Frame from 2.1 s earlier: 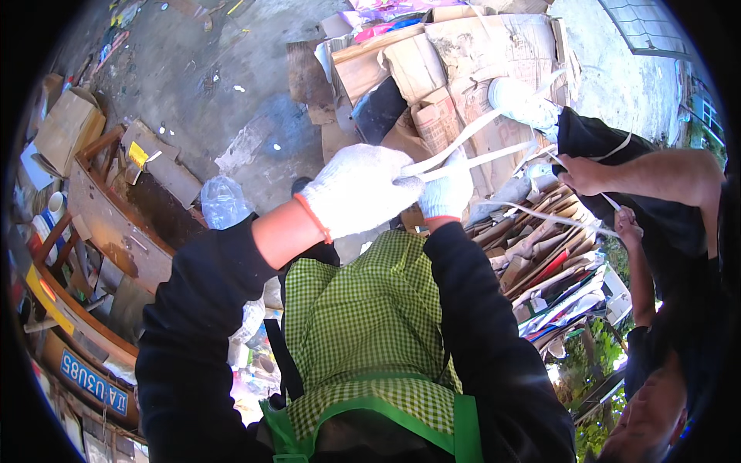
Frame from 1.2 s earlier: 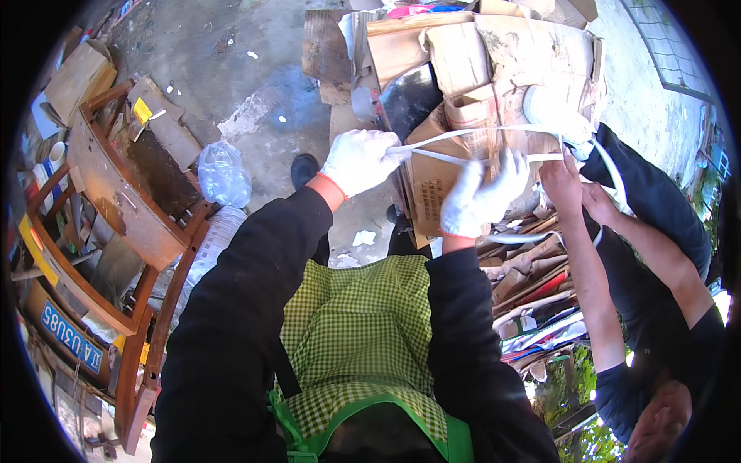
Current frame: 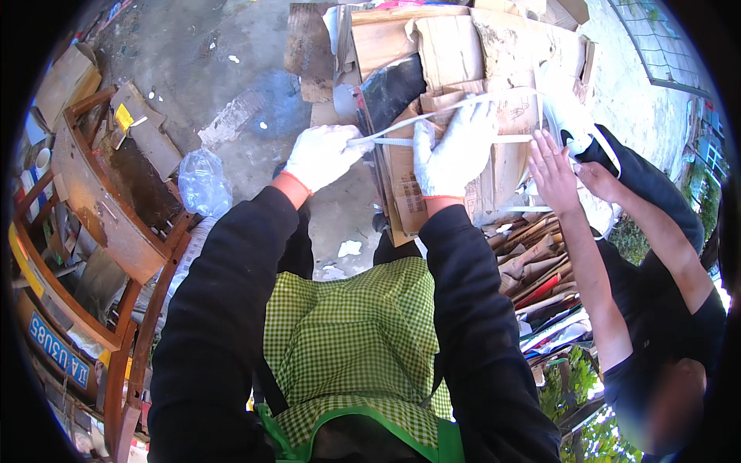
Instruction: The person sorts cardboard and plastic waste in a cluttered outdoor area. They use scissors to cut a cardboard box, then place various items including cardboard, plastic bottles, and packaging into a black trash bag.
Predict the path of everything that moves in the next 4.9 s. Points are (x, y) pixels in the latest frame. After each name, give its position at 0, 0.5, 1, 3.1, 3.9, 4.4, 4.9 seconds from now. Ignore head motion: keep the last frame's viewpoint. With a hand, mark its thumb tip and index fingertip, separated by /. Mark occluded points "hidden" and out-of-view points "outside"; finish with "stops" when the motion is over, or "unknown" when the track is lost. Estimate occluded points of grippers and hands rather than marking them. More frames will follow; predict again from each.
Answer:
white plastic strap: (403, 137) (441, 144) (418, 119) (353, 123) (320, 140) (406, 116) (377, 104)
strapped bundle of flattened cardboard: (469, 104) (469, 104) (478, 88) (463, 64) (454, 60) (486, 66) (445, 92)
left hand: (367, 147)/(350, 148) (366, 136)/(352, 134) (351, 113)/(348, 109) (266, 100)/(281, 105) (258, 129)/(241, 122) (373, 132)/(372, 127) (324, 112)/(318, 115)
right hand: (419, 122)/(473, 96) (513, 213)/(532, 213) (471, 205)/(457, 183) (407, 133)/(436, 95) (412, 130)/(431, 95) (405, 132)/(424, 98) (455, 207)/(486, 203)

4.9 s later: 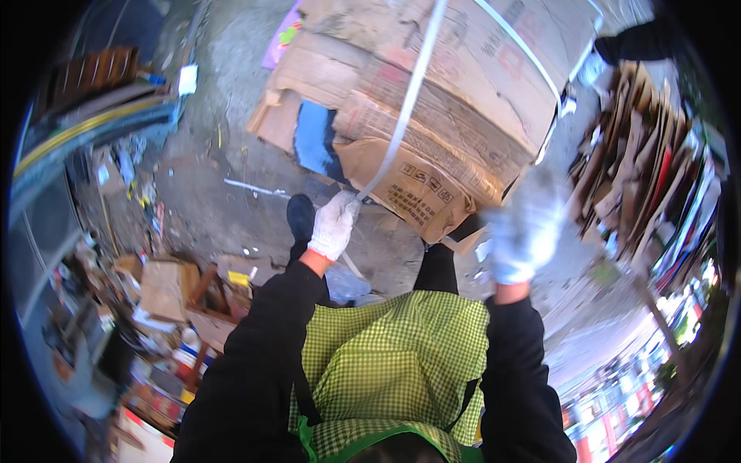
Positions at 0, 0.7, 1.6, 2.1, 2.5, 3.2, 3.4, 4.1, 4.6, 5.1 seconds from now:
white plastic strap: (388, 160) (284, 136) (243, 121) (263, 145) (275, 293) (349, 217) (372, 228) (364, 249) (358, 328) hidden
strapped bundle of flattened cardboard: (423, 98) (385, 95) (420, 52) (417, 45) (411, 64) (515, 112) (510, 115) (490, 164) (502, 142) (523, 134)
left hand: (356, 203)/(357, 205) (304, 192)/(309, 179) (278, 179)/(267, 174) (281, 184)/(274, 181) (261, 217)/(258, 205) (438, 224)/(443, 222) (440, 228)/(445, 227) (446, 250)/(445, 249) (447, 288)/(444, 293) (519, 245)/(513, 256)
right hand: (500, 207)/(523, 183) (426, 161)/(414, 146) (419, 165)/(423, 158) (437, 174)/(442, 165) (431, 219)/(450, 209) (396, 169)/(406, 154) (417, 200)/(438, 182) (495, 230)/(512, 188) (485, 228)/(496, 187) (486, 228)/(490, 191)

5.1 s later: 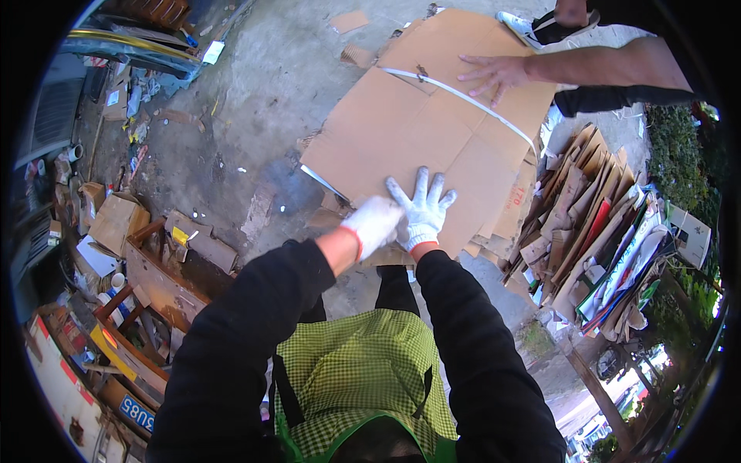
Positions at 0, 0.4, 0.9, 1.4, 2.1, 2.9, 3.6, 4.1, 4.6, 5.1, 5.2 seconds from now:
white plastic strap: hidden hidden hidden (288, 271) (285, 120) (477, 195) hidden hidden hidden hidden hidden
strapped bundle of flattened cardboard: (428, 139) (441, 131) (446, 130) (454, 120) (439, 132) stops
left hand: (401, 214)/(398, 229) (452, 186)/(447, 200) (458, 210)/(447, 204) (472, 196)/(465, 192) (470, 186)/(467, 177) (245, 389)/(243, 382) (225, 355)/(224, 348) (202, 326)/(209, 326) (184, 262)/(191, 261) (108, 241)/(117, 247) (105, 239)/(114, 249)
right hand: (385, 214)/(393, 182) (411, 236)/(407, 206) (427, 239)/(424, 220) (466, 187)/(457, 180) (457, 171)/(449, 177) (462, 195)/(458, 210) (422, 282)/(423, 289) (259, 76)/(267, 80) (99, 100)/(106, 97) (86, 140)/(90, 135) (87, 154)/(90, 149)

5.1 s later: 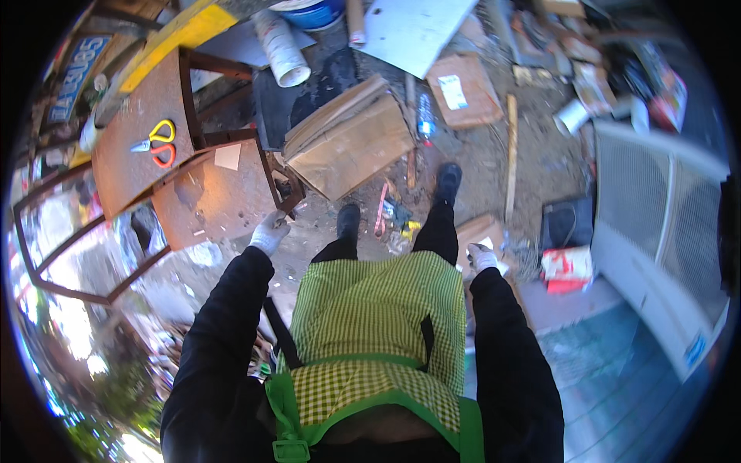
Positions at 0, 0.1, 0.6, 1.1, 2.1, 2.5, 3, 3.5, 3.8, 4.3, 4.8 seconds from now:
large plain brown cardboard box: (350, 139) (350, 139) (351, 148) (370, 264) (320, 250) stops
small cardboard box with white label: (463, 90) (463, 90) (463, 90) (463, 90) (468, 92) (497, 106) (447, 124) (408, 142) (503, 155) (472, 148) (541, 149)
left hand: (288, 227)/(281, 214) (304, 206)/(291, 191) (332, 156)/(311, 167) (354, 300)/(361, 292) (454, 112)/(436, 116) (460, 180)/(451, 176) (400, 345)/(400, 342) (359, 338)/(360, 330) (398, 338)/(398, 331) (368, 340)/(363, 335) (383, 342)/(385, 338)
right hand: (466, 244)/(467, 243) (474, 205)/(477, 206) (370, 91)/(376, 84) (395, 273)/(388, 264) (494, 98)/(496, 103) (527, 115)/(529, 112) (482, 150)/(482, 138) (459, 174)/(462, 147) (536, 183)/(535, 181) (513, 177)/(509, 176) (554, 157)/(552, 158)

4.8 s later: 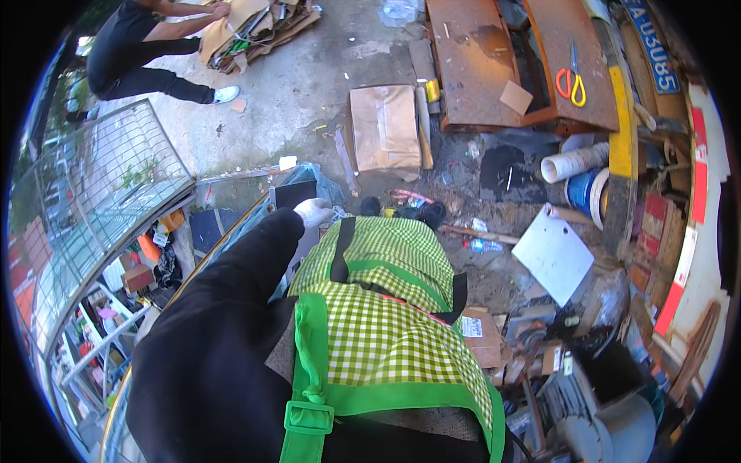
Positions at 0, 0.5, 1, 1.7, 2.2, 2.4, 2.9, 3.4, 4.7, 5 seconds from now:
small cardboard box with white label: (477, 337) (505, 276) (544, 230) (523, 204) (510, 186) (506, 203) (500, 220) (492, 187) (473, 155) (468, 111)
left hand: (332, 211)/(328, 209) (278, 215)/(275, 215) (311, 252)/(314, 248) (285, 170)/(288, 172) (294, 154)/(297, 155) (297, 138)/(300, 142) (290, 120)/(292, 123) (254, 130)/(255, 133) (253, 110)/(257, 114) (231, 137)/(234, 139)
right hand: (473, 346)/(470, 344) (494, 304)/(495, 304) (542, 258)/(542, 255) (517, 237)/(520, 238) (508, 224)/(510, 225) (493, 246)/(498, 249) (481, 265)/(483, 270) (480, 232)/(481, 240) (466, 194)/(475, 206) (474, 153)/(481, 158)

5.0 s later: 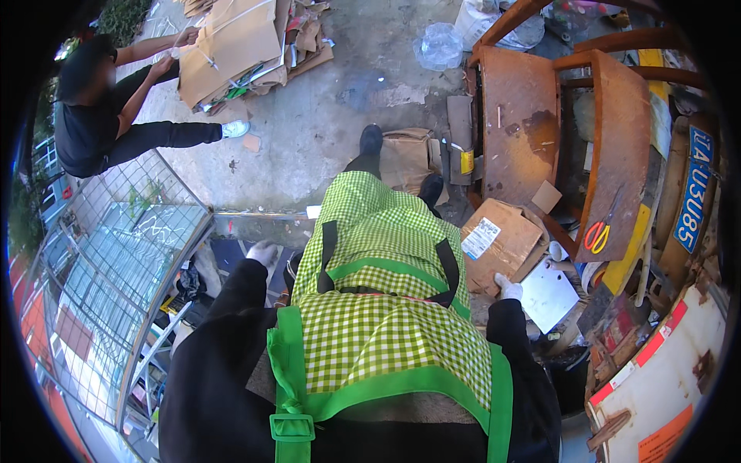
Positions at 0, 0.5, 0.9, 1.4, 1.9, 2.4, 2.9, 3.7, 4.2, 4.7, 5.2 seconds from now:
small cardboard box with white label: (501, 247) (508, 246) (503, 174) (513, 250) (456, 273) (428, 266) (457, 251) (354, 317) (345, 301) (364, 302) (350, 318)
left hand: (276, 245)/(279, 245) (279, 195)/(283, 196) (258, 189)/(261, 190) (261, 157)/(265, 158) (272, 130)/(273, 131) (283, 99)/(286, 97) (297, 80)/(300, 81) (261, 110)/(261, 112) (312, 115)/(314, 112) (317, 101)/(315, 100) (380, 84)/(379, 84)
right hand: (496, 276)/(501, 275) (504, 273)/(513, 278) (508, 210)/(515, 209) (505, 276)/(519, 276) (438, 293)/(436, 294) (401, 288)/(405, 288) (442, 275)/(443, 277) (331, 325)/(336, 327) (326, 313)/(330, 314) (341, 309)/(343, 310) (326, 320)/(326, 320)

